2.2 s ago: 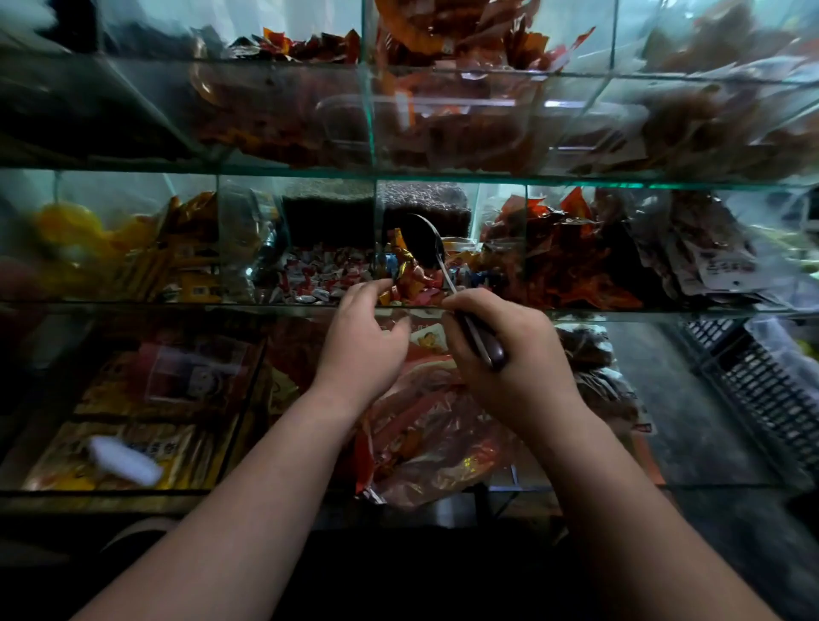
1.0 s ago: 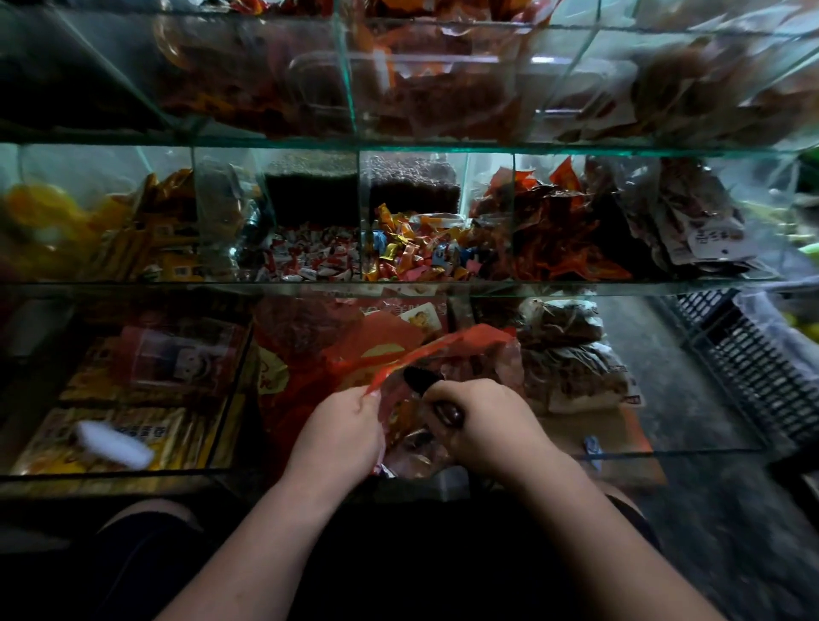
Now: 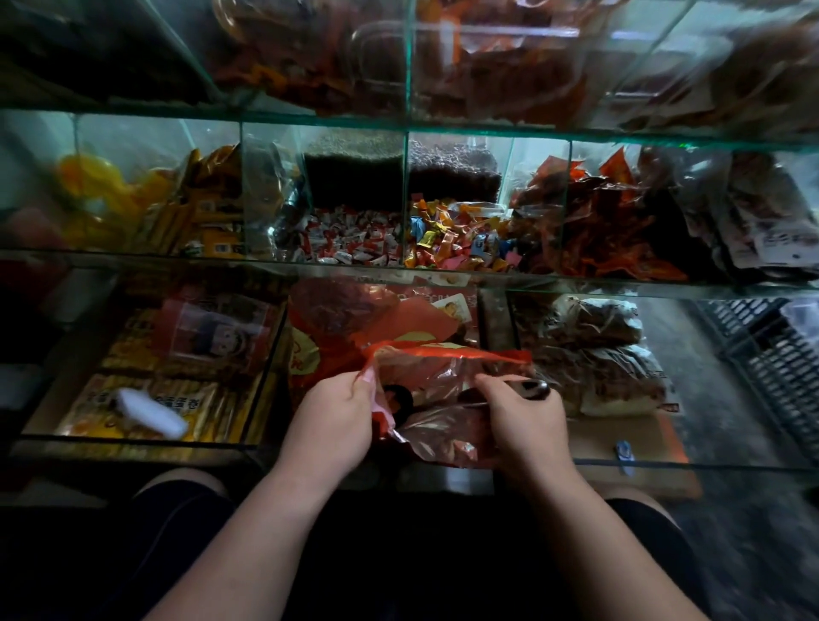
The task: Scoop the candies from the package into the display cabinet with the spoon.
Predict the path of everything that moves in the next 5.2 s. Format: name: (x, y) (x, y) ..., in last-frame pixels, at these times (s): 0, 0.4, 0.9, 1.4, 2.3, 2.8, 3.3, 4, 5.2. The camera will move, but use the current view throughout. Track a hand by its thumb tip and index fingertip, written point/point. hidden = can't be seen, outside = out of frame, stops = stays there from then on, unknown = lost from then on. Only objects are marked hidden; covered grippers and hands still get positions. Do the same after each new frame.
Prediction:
metal spoon with black handle: (467, 398) (540, 379) (617, 389) (648, 329) (572, 294) (527, 434) (473, 415) (577, 416) (478, 409)
red 520 candy package: (442, 399) (461, 385) (461, 385) (461, 385) (452, 385) (458, 390) (489, 386) (557, 355) (481, 389)
spoonful of wrapped candies: hidden (419, 365) (455, 352) (469, 291) hidden hidden hidden hidden hidden
left hand: (362, 360)/(390, 412) (399, 325)/(403, 301) (452, 350)/(428, 324) (460, 280)/(432, 242) (399, 352)/(360, 306) (381, 401)/(370, 430) (435, 407)/(429, 423) (509, 359)/(503, 378) (411, 412)/(408, 435)
right hand: (478, 377)/(475, 377) (585, 355)/(562, 377) (670, 372)/(663, 392) (705, 309)/(705, 333) (585, 316)/(567, 314) (526, 449)/(525, 441) (472, 422)/(470, 414) (567, 399)/(560, 400) (471, 427)/(472, 418)

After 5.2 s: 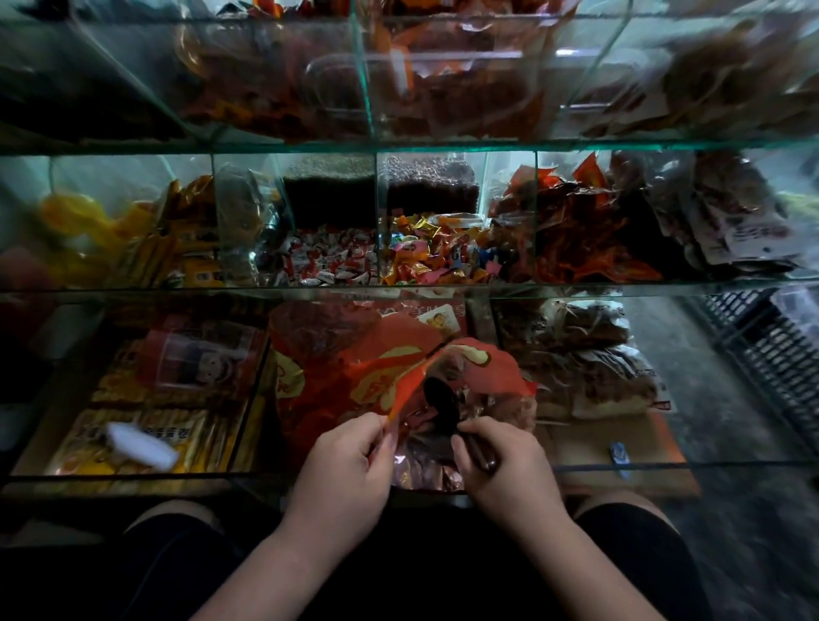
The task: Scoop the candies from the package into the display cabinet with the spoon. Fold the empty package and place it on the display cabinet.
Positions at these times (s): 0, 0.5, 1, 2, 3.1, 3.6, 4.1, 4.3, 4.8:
metal spoon with black handle: (461, 423) (614, 425) (597, 431) (633, 393) (562, 286) (459, 236) (459, 257) stops
red 520 candy package: (458, 403) (468, 361) (419, 358) (376, 371) (444, 394) (444, 394) (427, 394) (427, 400) (365, 355)
spoonful of pink, orange and gold candies: hidden hidden hidden (427, 366) (435, 253) (426, 234) hidden hidden hidden
left hand: (391, 431)/(388, 454) (587, 350)/(589, 361) (528, 344)/(515, 366) (325, 320)/(323, 335) (438, 273)/(409, 236) (428, 273)/(413, 244) (421, 435)/(414, 370) (413, 393)/(415, 369) (268, 352)/(258, 365)
right hand: (455, 441)/(455, 432) (563, 416)/(566, 421) (538, 410)/(544, 424) (691, 370)/(684, 387) (609, 274)/(571, 284) (457, 269)/(453, 248) (485, 273)/(477, 281) (497, 300)/(513, 296) (461, 363)/(497, 273)

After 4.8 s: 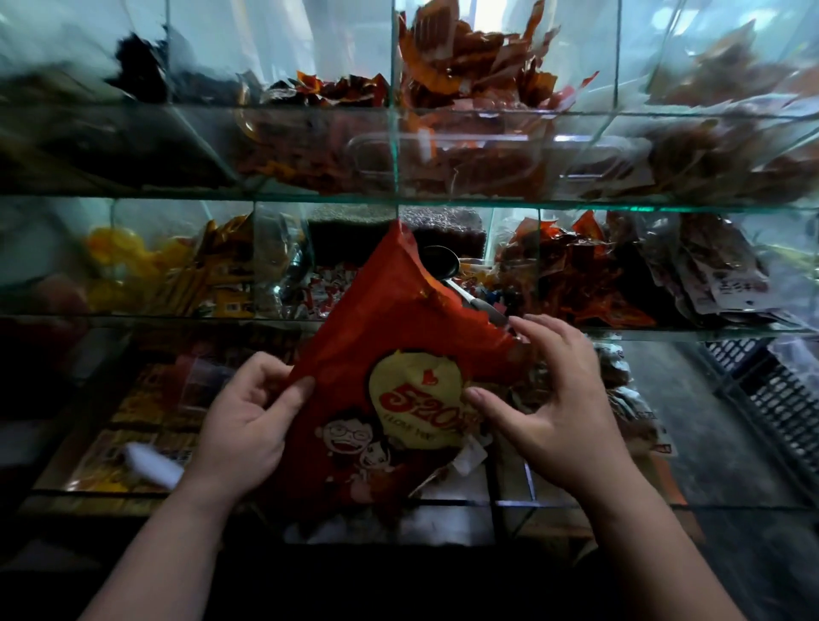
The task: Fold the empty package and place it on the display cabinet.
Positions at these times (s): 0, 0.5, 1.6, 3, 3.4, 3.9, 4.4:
red 520 candy package: (390, 384) (376, 371) (384, 325) (406, 406) (394, 437) (411, 474) (430, 464)
left hand: (303, 378)/(294, 389) (254, 356)/(249, 360) (272, 380)/(287, 382) (324, 430)/(328, 402) (288, 423)/(297, 428) (385, 473)/(381, 410) (390, 440)/(391, 419)
right hand: (474, 394)/(506, 317) (460, 393)/(456, 391) (554, 336)/(514, 373) (485, 421)/(481, 407) (532, 415)/(512, 403) (482, 382)/(477, 356) (443, 453)/(427, 429)

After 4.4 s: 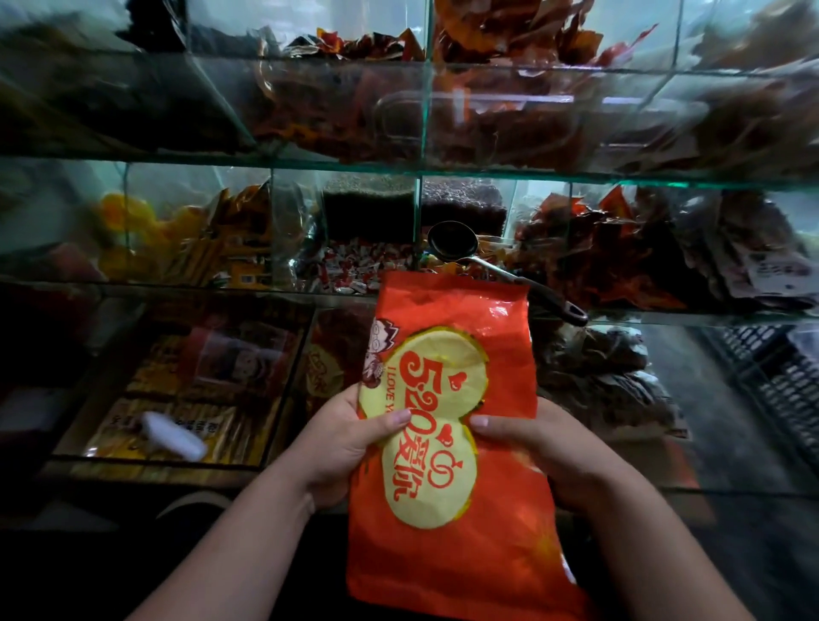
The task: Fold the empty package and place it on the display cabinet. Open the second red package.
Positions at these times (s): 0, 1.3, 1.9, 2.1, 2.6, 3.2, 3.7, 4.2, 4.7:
red 520 candy package: (454, 442) (466, 404) (643, 399) (642, 434) (601, 458) (603, 439) stops
red 520 candy package: (333, 359) (333, 359) (333, 359) (333, 359) (333, 359) (389, 374) (379, 377) (397, 362) (406, 373)
left hand: (412, 417)/(412, 396) (415, 432)/(399, 389) (579, 411)/(562, 387) (617, 426)/(616, 410) (595, 446)/(594, 448) (387, 369)/(386, 348) (361, 399)/(353, 416) (420, 415)/(425, 411) (437, 418)/(442, 424)
right hand: (469, 431)/(450, 406) (500, 419)/(513, 383) (675, 404)/(683, 370) (653, 426)/(648, 395) (594, 427)/(616, 393) (417, 378)/(427, 340) (379, 444)/(381, 443) (414, 362)/(402, 373) (414, 368)/(450, 416)

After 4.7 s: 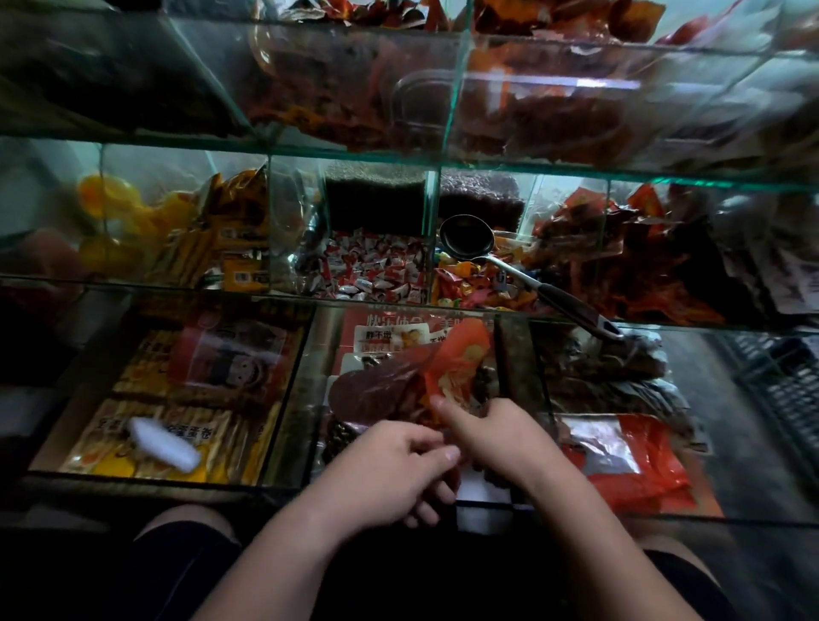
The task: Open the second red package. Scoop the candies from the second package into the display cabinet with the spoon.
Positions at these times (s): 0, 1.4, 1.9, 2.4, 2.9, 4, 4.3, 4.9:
metal spoon with black handle: (531, 282) (531, 282) (531, 282) (531, 282) (531, 282) (518, 268) (551, 314) (590, 396)
red 520 candy package: (416, 384) (443, 425) (438, 390) (443, 439) (463, 466) (484, 474) stops
left hand: (454, 448)/(460, 455) (441, 414)/(388, 420) (354, 372)/(361, 395) (387, 412)/(387, 429) (396, 474)/(397, 450) (457, 292)/(466, 317) (561, 286)/(566, 307) (562, 372)/(547, 397)
right hand: (429, 390)/(466, 439) (480, 460)/(493, 451) (539, 362)/(534, 366) (499, 443)/(518, 397) (500, 409)/(529, 397) (546, 285)/(541, 272) (628, 335)/(612, 332) (678, 373)/(646, 407)

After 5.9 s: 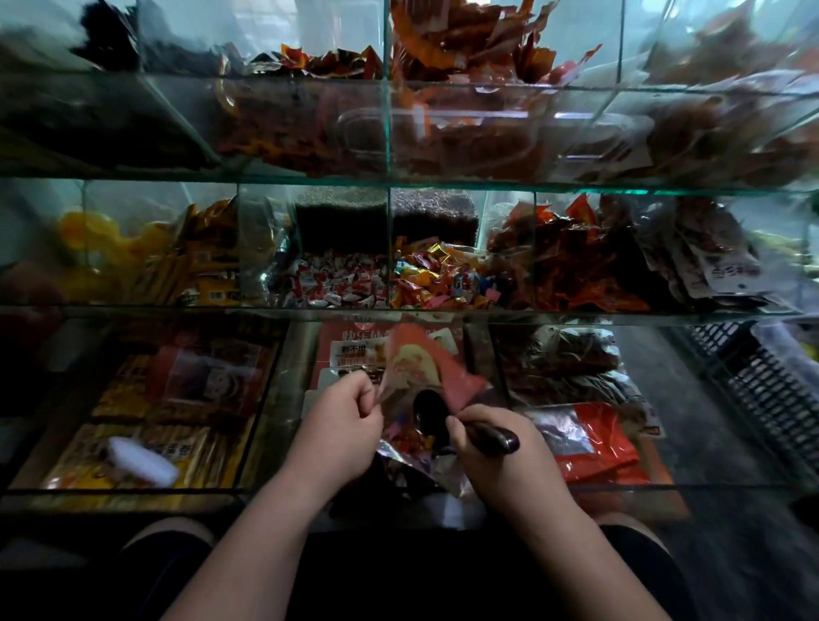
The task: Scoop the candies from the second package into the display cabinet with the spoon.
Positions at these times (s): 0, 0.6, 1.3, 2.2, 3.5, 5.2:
metal spoon with black handle: (463, 426) (447, 425) (504, 433) (487, 443) (566, 475) (582, 426)
red 520 candy package: (422, 410) (416, 430) (428, 443) (421, 439) (428, 456) (437, 461)
left hand: (377, 406)/(364, 411) (374, 424)/(362, 400) (361, 405)/(381, 400) (351, 416)/(370, 407) (445, 419)/(427, 387) (372, 421)/(376, 424)
right hand: (446, 419)/(451, 433) (429, 417)/(431, 434) (504, 405)/(483, 423) (491, 418)/(475, 432) (568, 445)/(552, 452) (544, 406)/(533, 422)

